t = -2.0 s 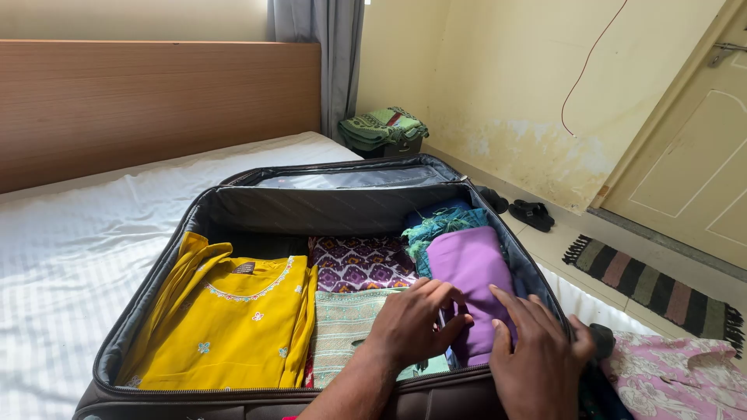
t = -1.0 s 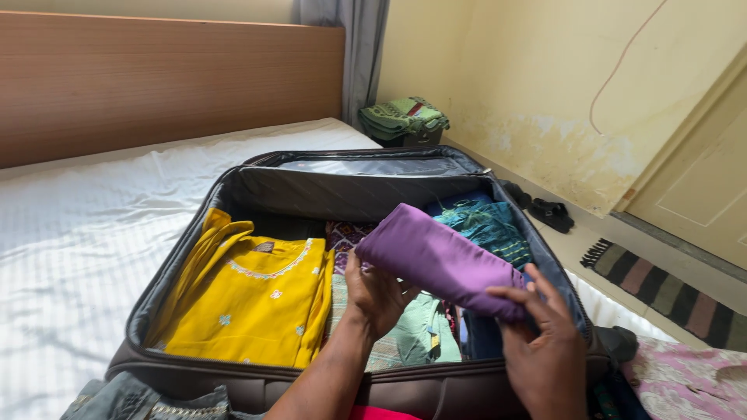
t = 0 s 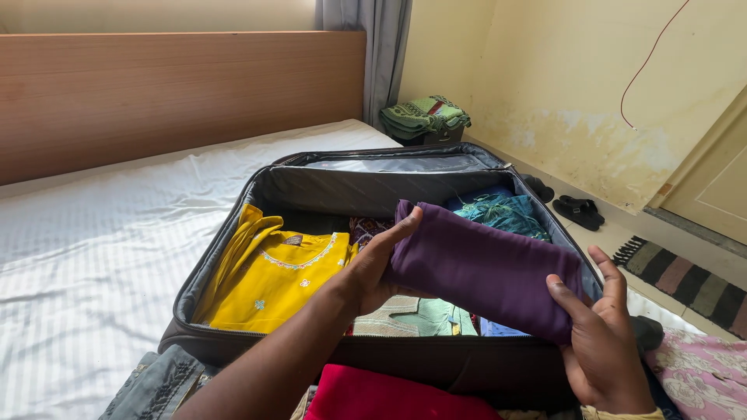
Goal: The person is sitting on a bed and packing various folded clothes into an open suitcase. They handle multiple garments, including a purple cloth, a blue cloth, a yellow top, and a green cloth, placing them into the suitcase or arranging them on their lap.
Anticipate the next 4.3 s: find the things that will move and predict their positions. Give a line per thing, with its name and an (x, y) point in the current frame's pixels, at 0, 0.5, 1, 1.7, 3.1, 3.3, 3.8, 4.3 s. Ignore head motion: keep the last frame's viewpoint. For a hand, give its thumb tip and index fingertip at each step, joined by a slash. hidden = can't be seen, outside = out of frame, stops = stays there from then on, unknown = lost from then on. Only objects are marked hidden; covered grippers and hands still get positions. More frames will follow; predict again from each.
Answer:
folded purple cloth: (488, 271) (452, 305) (451, 332) outside outside stops
left hand: (412, 209)/(439, 233) (420, 292)/(409, 289) (413, 310)/(407, 291) outside outside outside outside outside/(417, 415)
right hand: (554, 284)/(585, 246) (516, 308)/(513, 273) (533, 346)/(535, 311) outside outside outside outside outside

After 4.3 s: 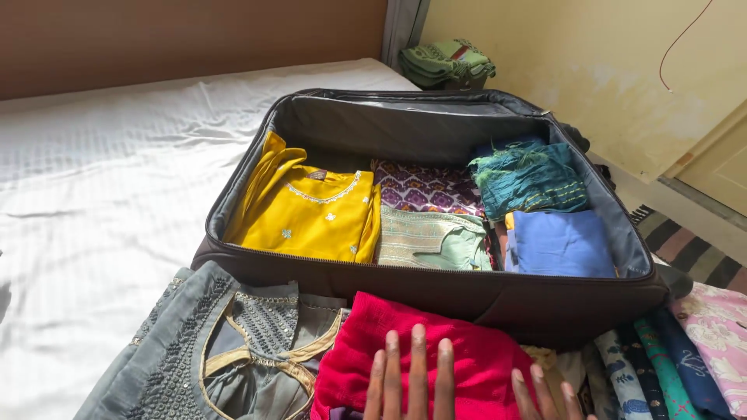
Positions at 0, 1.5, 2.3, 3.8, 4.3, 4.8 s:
folded blue cloth: (560, 243) (545, 246) (546, 244) (537, 221) (569, 217) (595, 231)
left hand: (446, 375)/(439, 338) (544, 271)/(508, 266) (539, 252)/(508, 270) (458, 182)/(503, 212) (502, 173)/(542, 209) (529, 205)/(517, 196)
right hand: (502, 401)/(521, 362) (572, 233)/(575, 210) (589, 225)/(589, 209) (574, 217)/(555, 207) (632, 216)/(590, 202) (707, 214)/(618, 208)

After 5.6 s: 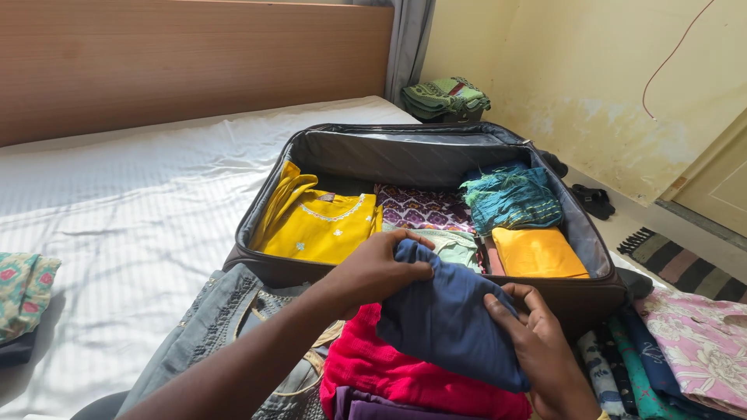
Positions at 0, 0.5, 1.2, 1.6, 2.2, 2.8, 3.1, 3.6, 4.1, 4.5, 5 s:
folded blue cloth: (449, 315) (424, 344) (431, 352) (425, 346) stops
folded orange-yellow cloth: (538, 253) (538, 253) (538, 253) (538, 253) (538, 253) (538, 253) (538, 253) (538, 253) (535, 199) (536, 204) (538, 219)
left hand: (426, 268)/(430, 248) (397, 312)/(401, 286) (418, 327)/(436, 275) (412, 362)/(423, 303) (421, 373)/(440, 358) (439, 292)/(429, 289) (468, 280)/(462, 248) (529, 225)/(509, 224) (525, 232)/(496, 227) (515, 209)/(508, 218) (514, 223)/(502, 251)
right hand: (492, 296)/(493, 291) (455, 323)/(464, 317) (441, 330)/(455, 299) (418, 366)/(446, 310) (446, 375)/(448, 347) (444, 360)/(448, 336) (477, 314)/(471, 294) (568, 193)/(558, 178) (567, 198)/(561, 184) (580, 199)/(578, 186) (579, 202)/(580, 188)

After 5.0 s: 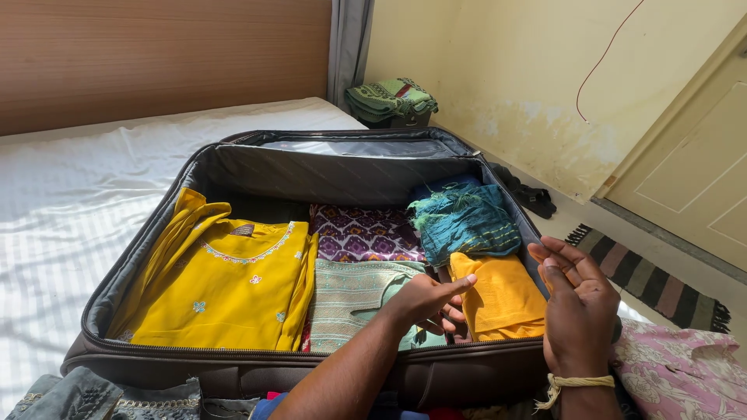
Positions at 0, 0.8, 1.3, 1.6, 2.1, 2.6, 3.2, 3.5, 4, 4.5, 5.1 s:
teal green fringed cloth: (465, 223) (465, 223) (465, 223) (465, 223) (465, 223) (465, 223) (460, 209) (458, 209) (425, 197) (452, 233) (453, 249)
folded orange-yellow cloth: (500, 297) (497, 295) (495, 293) (489, 269) (489, 267) (490, 284) stops
left hand: (467, 278)/(454, 310) (490, 301)/(468, 327) (488, 313)/(473, 326) (467, 249)/(480, 266) (493, 226)/(445, 249) (488, 248)/(442, 251) (472, 236)/(466, 224) (465, 219)/(460, 222) (407, 178)/(411, 191) (421, 200)/(439, 220) (474, 238)/(459, 236)
right hand: (547, 262)/(547, 242) (543, 260)/(542, 240) (540, 256)/(536, 241) (541, 252)/(539, 240) (560, 251)/(542, 241) (559, 250)/(547, 241) (482, 291)/(487, 300) (477, 292)/(482, 299) (480, 297)/(484, 288) (471, 267)/(465, 244) (482, 254)/(500, 220)

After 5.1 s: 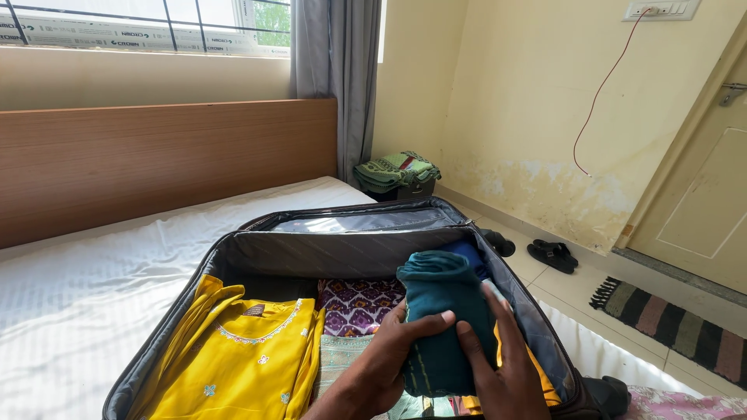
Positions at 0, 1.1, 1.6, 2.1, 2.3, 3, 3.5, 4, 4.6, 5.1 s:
teal green fringed cloth: (446, 317) (438, 364) (447, 336) (451, 317) (448, 333) (401, 371) outside outside outside outside
left hand: (448, 312)/(444, 307) (481, 394)/(511, 327) (475, 331)/(503, 294) (442, 282)/(426, 254) (439, 356)/(413, 272) outside/(315, 349) outside outside outside outside
right hand: (467, 323)/(482, 287) (446, 366)/(499, 309) (489, 329)/(513, 284) (518, 306)/(509, 285) (497, 328)/(515, 288) (403, 410)/(403, 375) outside outside outside outside

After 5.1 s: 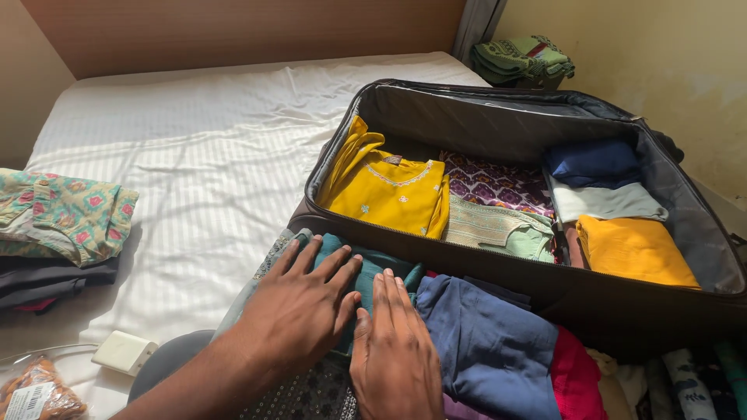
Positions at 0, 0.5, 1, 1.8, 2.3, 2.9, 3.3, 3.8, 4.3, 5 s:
folded orange-yellow cloth: (633, 251) (633, 251) (633, 251) (644, 240) (639, 239) (636, 242) (640, 232) (601, 205) (584, 215) (599, 219)
left hand: (357, 294)/(359, 250) (415, 274)/(421, 228) (512, 253)/(525, 206) (635, 221)/(608, 210) (637, 236)/(604, 220) (625, 238)/(601, 225) (630, 238)/(595, 232) (587, 247)/(588, 250) (598, 237)/(606, 245) (604, 185)/(610, 223)
right hand: (365, 314)/(381, 275) (428, 284)/(432, 238) (533, 238)/(526, 210) (680, 219)/(681, 204) (659, 236)/(696, 210) (659, 228)/(706, 212) (658, 221)/(707, 190) (614, 218)/(646, 174) (610, 216)/(610, 200) (621, 216)/(613, 202)

